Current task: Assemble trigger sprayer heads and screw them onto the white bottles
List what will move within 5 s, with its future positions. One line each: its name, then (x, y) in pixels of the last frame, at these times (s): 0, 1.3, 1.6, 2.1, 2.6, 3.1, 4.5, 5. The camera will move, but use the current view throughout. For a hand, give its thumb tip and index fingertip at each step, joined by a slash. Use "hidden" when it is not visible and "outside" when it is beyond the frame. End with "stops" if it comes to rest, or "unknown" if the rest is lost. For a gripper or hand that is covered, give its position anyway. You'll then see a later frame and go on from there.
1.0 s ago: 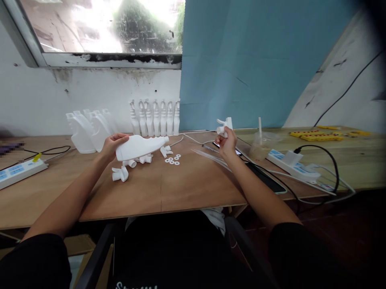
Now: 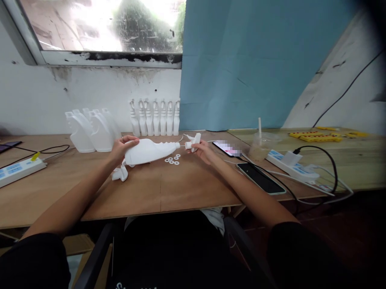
white plastic bottle: (148, 152) (152, 157) (152, 157) (153, 157) (154, 158) (154, 158) (160, 158) (160, 160)
white trigger sprayer head: (194, 142) (189, 148) (190, 147) (191, 147) (191, 146) (191, 147) (196, 142) (198, 144)
left hand: (139, 141)/(137, 140) (144, 145)/(141, 145) (144, 145)/(141, 146) (145, 145)/(142, 147) (146, 146)/(142, 148) (146, 146)/(142, 148) (149, 147)/(145, 151) (150, 148)/(145, 152)
right hand: (191, 145)/(192, 142) (184, 153)/(186, 150) (184, 151)/(186, 149) (185, 151)/(188, 147) (185, 150)/(189, 145) (185, 149)/(189, 145) (192, 147)/(189, 139) (186, 157)/(184, 141)

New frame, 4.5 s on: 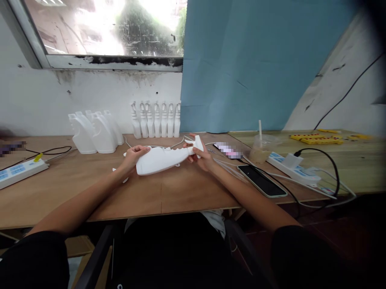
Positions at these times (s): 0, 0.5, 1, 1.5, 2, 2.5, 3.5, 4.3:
white plastic bottle: (160, 160) (161, 161) (160, 162) (162, 162) (175, 179) (175, 122) (178, 127) (177, 130)
white trigger sprayer head: (197, 144) (198, 146) (198, 148) (199, 147) (194, 138) (169, 98) (180, 108) (179, 108)
left hand: (150, 149)/(146, 152) (151, 150)/(146, 154) (151, 149)/(146, 154) (152, 149)/(147, 154) (164, 172)/(173, 167) (180, 132)/(171, 121) (185, 134)/(172, 126) (167, 153)/(166, 150)
right hand: (192, 149)/(190, 141) (187, 159)/(185, 143) (186, 158)/(186, 146) (188, 157)/(185, 145) (194, 145)/(186, 142) (195, 145)/(195, 144) (189, 150)/(189, 150) (179, 167)/(179, 168)

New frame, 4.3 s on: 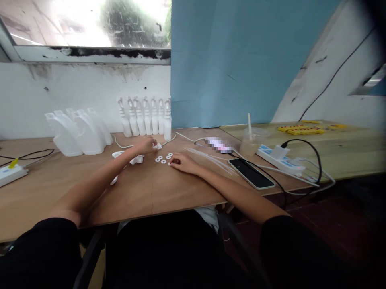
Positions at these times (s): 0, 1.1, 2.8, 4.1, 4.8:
white trigger sprayer head: (157, 146) (160, 170) stops
clear plastic dip tube: hidden hidden hidden (188, 129) (175, 130)
left hand: (157, 150)/(157, 148) (161, 174)/(158, 166) (161, 176)/(165, 168) (164, 176)/(167, 162) (164, 176)/(170, 166)
right hand: (171, 165)/(171, 165) (167, 170)/(160, 167) unknown

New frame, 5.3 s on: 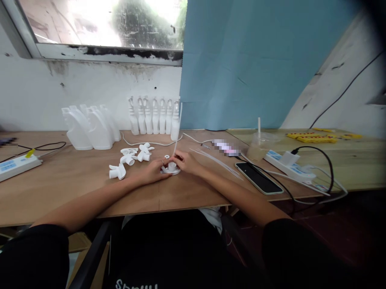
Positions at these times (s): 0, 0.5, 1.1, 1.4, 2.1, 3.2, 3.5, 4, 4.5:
white trigger sprayer head: (171, 168) (172, 163) (177, 154) (178, 152) (212, 131) (196, 139) (191, 142) (191, 144) (193, 145)
white plastic bottle: (100, 132) (100, 132) (100, 132) (101, 129) (136, 133) (155, 146) (157, 149) stops
clear plastic dip tube: (178, 132) (167, 139) hidden hidden (190, 137) (184, 141) hidden hidden hidden
left hand: (172, 174)/(176, 165) (173, 169)/(171, 157) (126, 132)/(112, 123) (113, 137)/(87, 127) (134, 144)/(130, 125) (147, 155)/(154, 137) (149, 159)/(159, 142) stops
right hand: (170, 159)/(174, 163) (178, 158)/(172, 149) (181, 157)/(175, 150) (182, 156)/(176, 149) (206, 134)/(207, 132) (193, 142)/(193, 138) (187, 149)/(186, 144) (185, 149)/(189, 144) (186, 148)/(191, 143)

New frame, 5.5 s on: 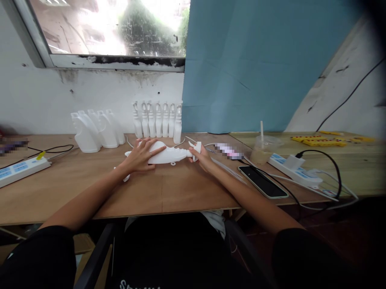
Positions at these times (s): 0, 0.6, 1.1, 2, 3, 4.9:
right hand: (189, 149)/(194, 147) (188, 151)/(195, 147) (190, 147)/(197, 146) (190, 149)/(193, 150) (189, 153)/(189, 146) (182, 162)/(181, 160)

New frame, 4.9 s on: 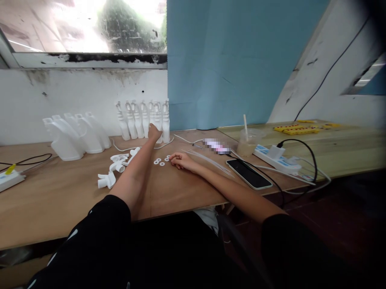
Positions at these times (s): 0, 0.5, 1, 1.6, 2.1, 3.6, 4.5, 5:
white trigger sprayer head: hidden (135, 161) (150, 169) (162, 170) (160, 171) (164, 172) stops
clear plastic dip tube: hidden hidden hidden hidden hidden hidden (204, 157) (208, 145)
small white ring gasket: hidden hidden (167, 159) (169, 152) (158, 167) hidden hidden hidden
right hand: (171, 162)/(170, 160) (173, 159)/(170, 159) (171, 160)/(165, 158) (169, 154)/(167, 155) (163, 173)/(157, 167) (171, 155)/(168, 151) (196, 150)/(195, 151) (198, 133)/(197, 128)

